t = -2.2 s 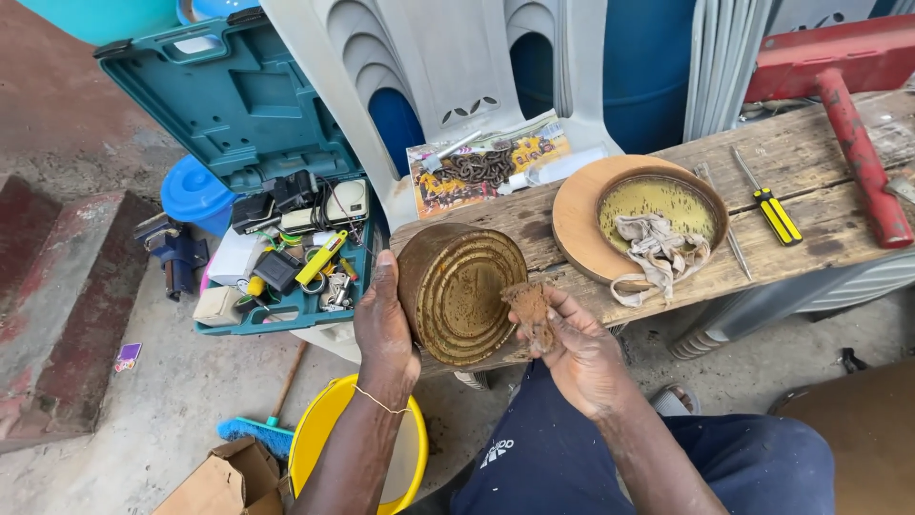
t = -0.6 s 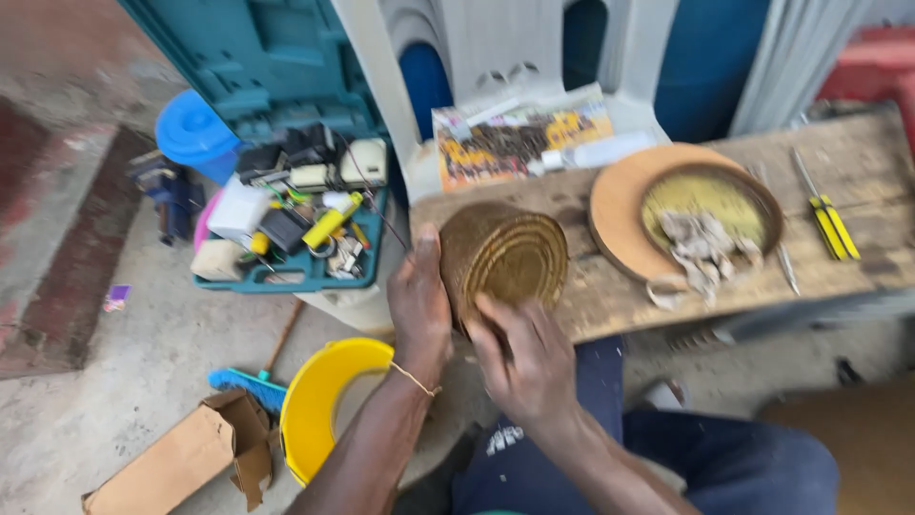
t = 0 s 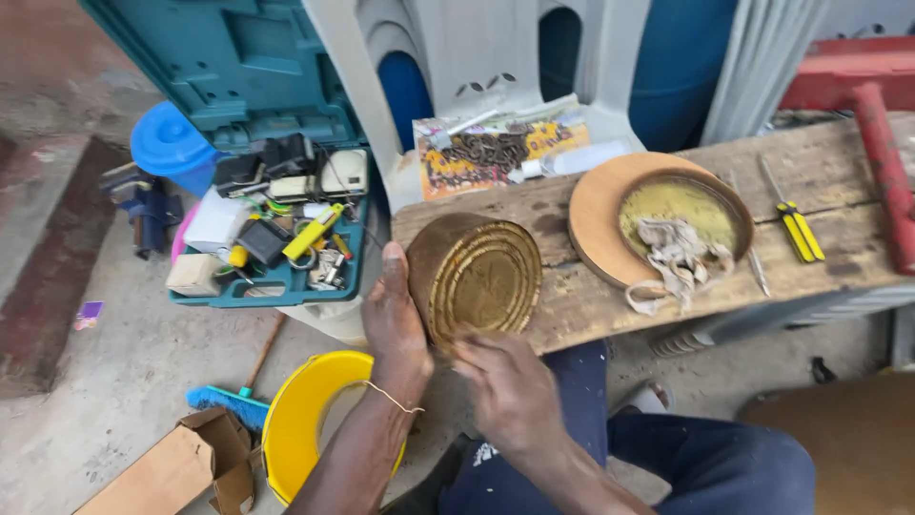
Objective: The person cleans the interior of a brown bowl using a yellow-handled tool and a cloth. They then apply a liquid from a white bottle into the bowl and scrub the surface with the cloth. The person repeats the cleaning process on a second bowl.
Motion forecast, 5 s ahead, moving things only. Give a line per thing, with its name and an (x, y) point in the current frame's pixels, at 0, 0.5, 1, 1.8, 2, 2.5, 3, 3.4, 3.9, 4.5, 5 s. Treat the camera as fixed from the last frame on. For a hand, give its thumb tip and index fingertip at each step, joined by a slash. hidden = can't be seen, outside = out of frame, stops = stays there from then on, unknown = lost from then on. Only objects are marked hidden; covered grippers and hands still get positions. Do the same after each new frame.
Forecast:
deep rusty brown tin: (475, 282) (471, 285) (475, 290) (491, 298) (475, 288) (482, 294) (495, 265) (490, 258) stops
brown-stained small rag: (460, 338) (494, 339) (530, 306) (471, 366) (484, 253) (521, 258) (637, 350) (695, 345) (751, 370) (723, 387) (774, 413)
beige strappy cloth: (678, 260) (678, 260) (678, 260) (678, 260) (678, 260) (678, 260) (678, 260) (678, 260) (707, 274) (885, 160) (874, 204)
left hand: (393, 253)/(423, 265) (391, 253)/(415, 261) (395, 246)/(423, 263) (420, 257)/(440, 269) (414, 252)/(438, 270) (408, 258)/(437, 260) (530, 319)/(501, 320) (521, 313)/(518, 293) (685, 287)/(696, 226) (876, 155)/(862, 143) (622, 197)/(611, 171)
right hand: (472, 354)/(474, 339) (496, 369)/(484, 355) (513, 318)/(517, 311) (472, 379)/(468, 367) (485, 294)/(485, 279) (511, 275)/(519, 279) (652, 348)/(655, 329) (718, 349)/(707, 320) (778, 380)/(764, 344) (758, 399)/(743, 369) (796, 422)/(781, 388)

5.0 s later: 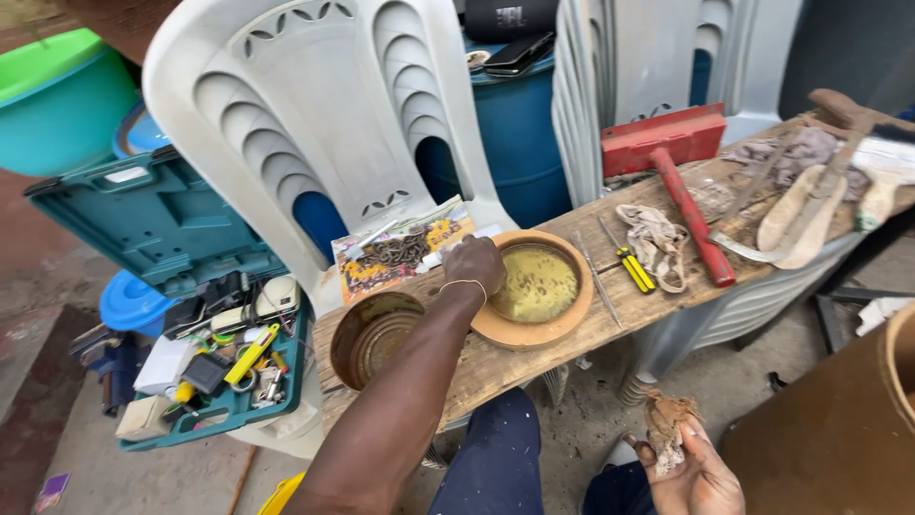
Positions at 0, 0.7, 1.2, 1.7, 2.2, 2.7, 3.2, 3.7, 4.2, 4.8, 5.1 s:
shallow brown tin with gold interior: (532, 282) (513, 320) (530, 278) (523, 279) (536, 260) (529, 275) (517, 262) (520, 262) (525, 267) (537, 254) (544, 259)
brown-stained small rag: (668, 429) (587, 344) (557, 241) (547, 272) (538, 299) (536, 297) (535, 294) (533, 292) (520, 311) (514, 316) (511, 319)
left hand: (497, 267)/(488, 248) (482, 297)/(484, 270) (524, 240)/(535, 239) (511, 241)/(527, 236) (501, 260)/(503, 248) (546, 250)/(543, 238) (503, 235)/(518, 231) (501, 249)/(514, 226) (530, 255)/(514, 238) (523, 234)/(539, 222) (524, 239)/(540, 219)
right hand: (684, 432)/(670, 404) (578, 348)/(592, 329) (565, 261)/(561, 256) (533, 305)/(541, 301) (536, 308)/(538, 306) (551, 299)/(552, 298) (516, 305)/(522, 307) (530, 296)/(535, 293) (516, 308)/(518, 307) (518, 310)/(528, 316) (548, 290)/(555, 299)

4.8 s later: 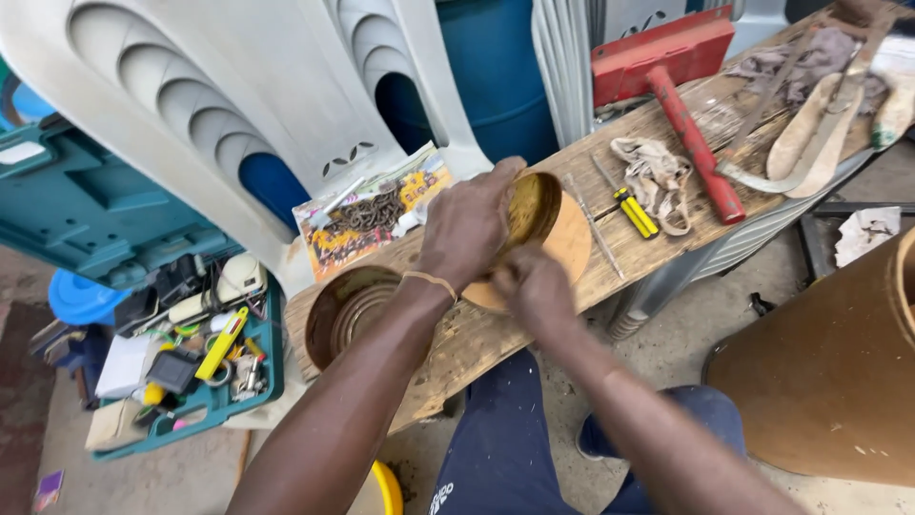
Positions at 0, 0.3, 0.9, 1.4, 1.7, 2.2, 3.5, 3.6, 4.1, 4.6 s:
shallow brown tin with gold interior: (522, 217) (531, 222) (504, 241) (513, 233) (518, 234) (515, 234) (530, 277) stops
brown-stained small rag: (500, 283) (497, 286) (491, 292) (495, 290) (498, 289) (503, 288) (564, 235) (534, 237) (544, 234) (560, 246)
left hand: (502, 193)/(520, 176) (505, 199)/(521, 173) (474, 227)/(477, 199) (508, 196)/(492, 207) (499, 207)/(491, 214) (496, 205)/(483, 209) (508, 281)/(491, 255) (507, 282)/(493, 255) (507, 280)/(499, 252) (499, 270)/(491, 247)
right hand: (504, 276)/(515, 281) (534, 249)/(542, 258) (486, 291)/(489, 291) (538, 238)/(545, 239) (514, 261)/(520, 263) (505, 279)/(506, 274) (554, 251)/(562, 256) (531, 247)/(538, 256) (541, 241)/(555, 250) (549, 261)/(558, 271)

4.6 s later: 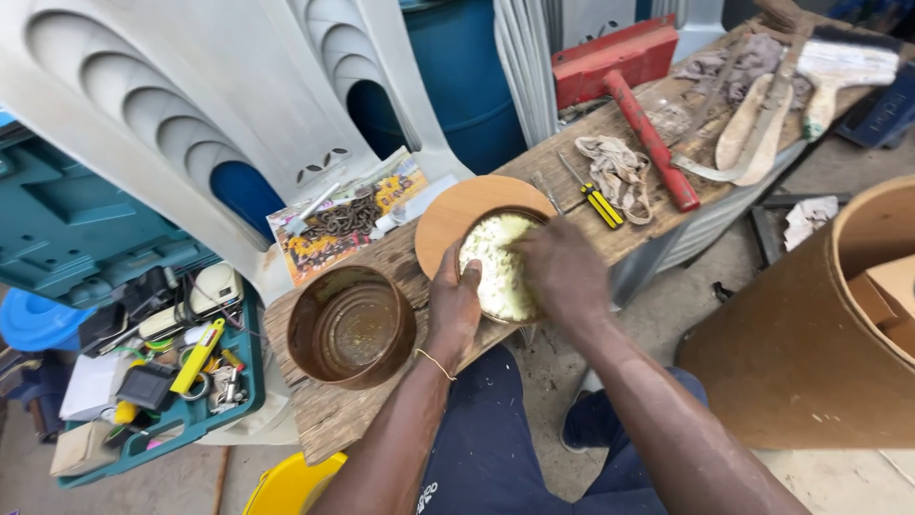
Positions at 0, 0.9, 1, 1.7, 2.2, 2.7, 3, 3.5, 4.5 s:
shallow brown tin with gold interior: (510, 266) (485, 265) stops
brown-stained small rag: (531, 235) (564, 255) (579, 274) (594, 332) (577, 251) (568, 234) (561, 215) (558, 220) (555, 228)
white plastic bottle: (417, 203) (417, 203) (417, 203) (420, 166) (546, 206) (529, 194) (520, 166) (513, 160) (530, 186)
left hand: (474, 261)/(466, 239) (410, 221)/(420, 193) (370, 208)/(396, 182) (396, 187)/(400, 169) (504, 228)/(520, 209) (503, 260)/(526, 230) (483, 238)/(512, 227) (474, 234)/(500, 229) (487, 214)/(509, 186)
right hand: (522, 248)/(530, 259) (577, 245)/(573, 236) (594, 260)/(570, 244) (585, 302)/(577, 300) (564, 187)/(572, 216) (549, 172)/(555, 197) (551, 156)/(546, 166) (523, 160)/(534, 160) (548, 165)/(554, 185)

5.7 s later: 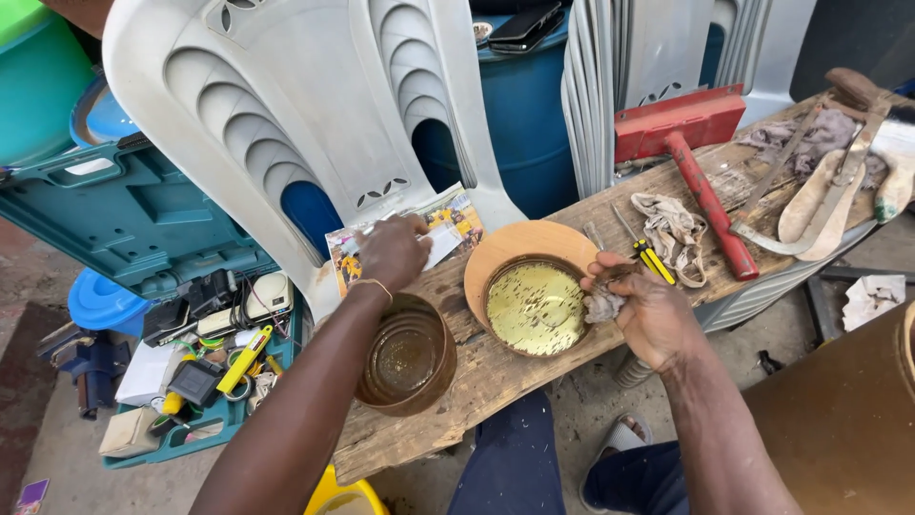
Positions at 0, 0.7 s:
brown-stained small rag: (608, 293) (599, 318)
white plastic bottle: (439, 243) (418, 259)
left hand: (429, 241)/(427, 238) (582, 329)/(583, 299)
right hand: (605, 284)/(597, 256) (618, 297)/(620, 278)

